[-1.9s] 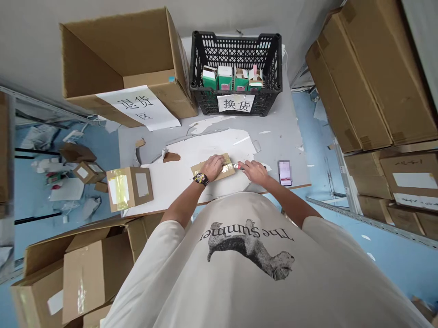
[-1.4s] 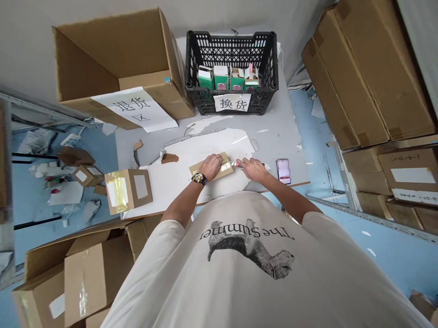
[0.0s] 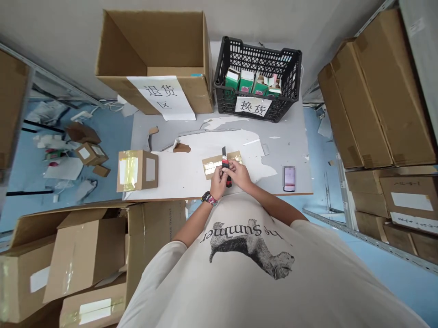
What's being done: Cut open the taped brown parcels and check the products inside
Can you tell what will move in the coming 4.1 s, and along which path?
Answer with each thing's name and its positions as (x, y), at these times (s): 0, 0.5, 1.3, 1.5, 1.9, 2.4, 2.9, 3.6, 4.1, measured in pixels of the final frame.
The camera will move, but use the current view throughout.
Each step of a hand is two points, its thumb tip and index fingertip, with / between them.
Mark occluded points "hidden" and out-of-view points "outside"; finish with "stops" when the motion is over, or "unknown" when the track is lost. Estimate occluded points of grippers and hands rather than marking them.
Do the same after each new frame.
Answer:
red and black utility knife: (226, 166) (191, 178) (194, 180) (194, 180) (196, 177) (197, 174) (191, 178) (187, 179) (195, 183)
left hand: (227, 171)/(226, 168) (191, 181)/(192, 179) (192, 184)/(195, 180) (192, 184)/(195, 179) (194, 181)/(197, 176) (193, 177)/(198, 173) (189, 182)/(193, 176) (186, 185)/(188, 176) (190, 189)/(194, 180)
right hand: (223, 168)/(224, 163) (216, 178)/(216, 170) (208, 179)/(213, 168) (211, 181)/(213, 169) (214, 180)/(213, 170) (214, 178)/(211, 165) (212, 167)/(212, 166) (214, 169)/(210, 162) (218, 168)/(209, 161)

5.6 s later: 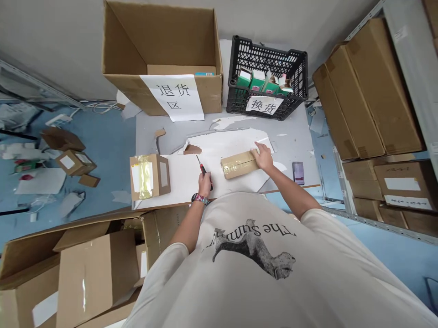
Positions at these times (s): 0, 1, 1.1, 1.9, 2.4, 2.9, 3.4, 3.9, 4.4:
small flat taped brown parcel: (240, 164) (239, 160) (240, 159) (241, 171) stops
red and black utility knife: (203, 171) (219, 166) (220, 166) (220, 175) (202, 172) (238, 162) (247, 170) stops
left hand: (209, 172)/(211, 172) (229, 165)/(223, 168) (230, 169)/(224, 168) (228, 185)/(223, 175) (207, 169)/(206, 173) (237, 172)/(237, 164) (232, 183)/(225, 161) stops
right hand: (249, 151)/(251, 145) (257, 160)/(255, 151) (256, 163)/(255, 152) (255, 173)/(256, 169) (256, 172)/(259, 165) (239, 174)/(236, 163) (249, 173)/(246, 171) (243, 173)/(243, 173) (243, 174)/(244, 173)

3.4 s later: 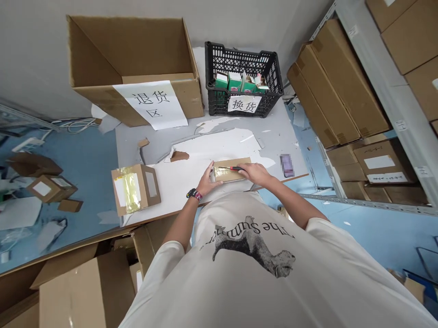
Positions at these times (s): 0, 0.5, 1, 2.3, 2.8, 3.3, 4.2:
red and black utility knife: (236, 169) (234, 169) (234, 170) (246, 169) (267, 168) (269, 171) (267, 172)
right hand: (239, 171)/(236, 170) (233, 172)/(233, 172) (233, 172)/(234, 172) (246, 170)/(246, 171) (264, 170)/(264, 170) (268, 171)/(268, 171) (269, 172)/(265, 172)

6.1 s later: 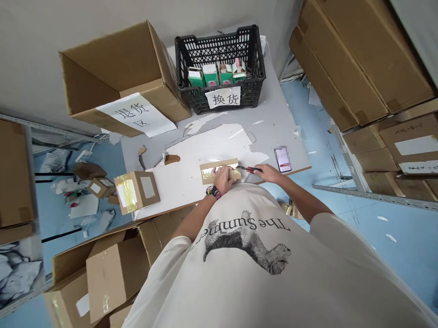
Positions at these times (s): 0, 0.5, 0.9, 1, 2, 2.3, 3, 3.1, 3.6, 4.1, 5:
red and black utility knife: (251, 169) (249, 169) (250, 169) (250, 168) (252, 170) (249, 169) (252, 172) (251, 172) (247, 171) (246, 169) (247, 159)
right hand: (254, 171)/(253, 173) (252, 171)/(245, 166) (249, 169)/(247, 168) (250, 169)/(247, 168) (251, 171)/(250, 174) (248, 170)/(247, 170) (252, 173)/(247, 167) (250, 174)/(245, 167) (248, 176)/(244, 166) (247, 173)/(244, 165) (248, 162)/(243, 156)

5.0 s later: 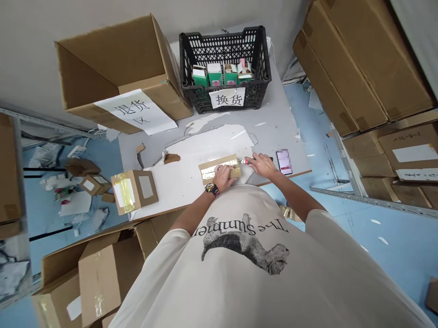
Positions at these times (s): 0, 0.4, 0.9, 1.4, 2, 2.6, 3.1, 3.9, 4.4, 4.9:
red and black utility knife: (249, 161) (252, 154) (261, 160) (204, 173) (194, 184) (195, 184) (195, 182) (190, 185) (195, 187) (194, 186)
left hand: (236, 178)/(234, 171) (236, 177)/(234, 169) (237, 176)/(237, 166) (206, 178)/(208, 176) (192, 189)/(195, 187) (192, 187)/(197, 185) (192, 185)/(198, 182) (189, 191)/(190, 182) (193, 193)/(195, 183) (192, 191)/(196, 182)
right hand: (251, 164)/(245, 158) (252, 157)/(245, 151) (257, 162)/(257, 159) (218, 178)/(215, 169) (205, 181)/(211, 169) (212, 182)/(209, 172) (212, 182)/(209, 175) (213, 173)/(206, 167) stops

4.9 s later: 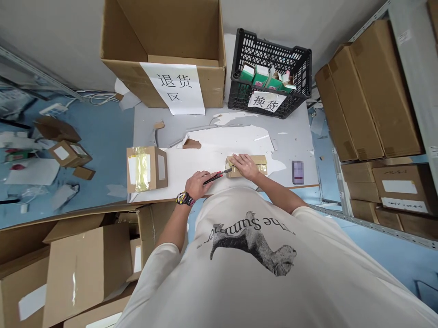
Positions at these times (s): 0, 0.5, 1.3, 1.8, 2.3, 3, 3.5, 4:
red and black utility knife: (216, 177) (218, 173) (215, 171) (204, 162) (209, 164) (215, 166) hidden hidden
left hand: (213, 181)/(217, 173) (216, 180)/(219, 170) (213, 176)/(217, 167) (202, 170)/(200, 159) unknown
right hand: (238, 167)/(229, 160) (238, 168)/(229, 160) (238, 164)/(229, 159) (238, 163)/(230, 157) (249, 163)/(242, 157) (245, 173)/(247, 163) (249, 178)/(245, 177) (249, 170)/(248, 159)

